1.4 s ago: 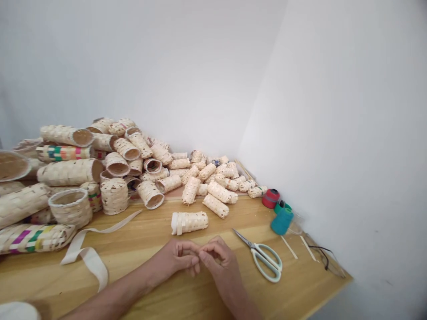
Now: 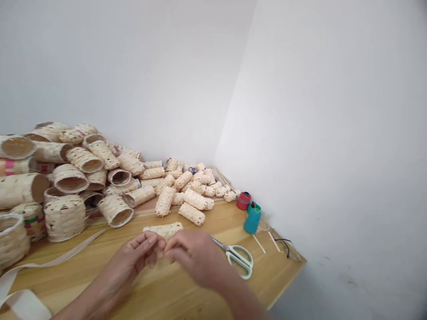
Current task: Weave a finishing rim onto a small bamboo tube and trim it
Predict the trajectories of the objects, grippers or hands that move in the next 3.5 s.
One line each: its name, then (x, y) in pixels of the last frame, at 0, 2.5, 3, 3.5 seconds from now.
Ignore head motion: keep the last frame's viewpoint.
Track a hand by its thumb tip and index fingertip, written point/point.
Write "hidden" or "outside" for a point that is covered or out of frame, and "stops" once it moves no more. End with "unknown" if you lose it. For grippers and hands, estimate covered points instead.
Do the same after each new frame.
right hand: (168, 250)/(163, 258) (257, 232)/(257, 219) (234, 206)/(235, 202) (265, 198)/(262, 200)

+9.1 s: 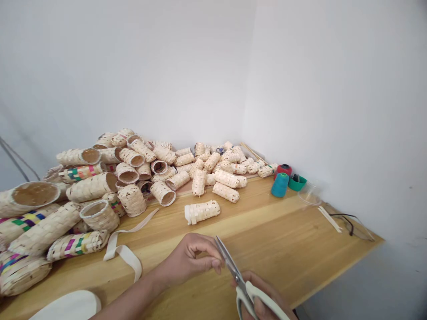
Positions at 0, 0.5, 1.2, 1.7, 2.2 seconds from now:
white-handled scissors: hidden (275, 260) (300, 240) stops
left hand: (226, 263)/(227, 274) (224, 261)/(225, 269) (206, 230)/(209, 233) (200, 218)/(206, 227) unknown

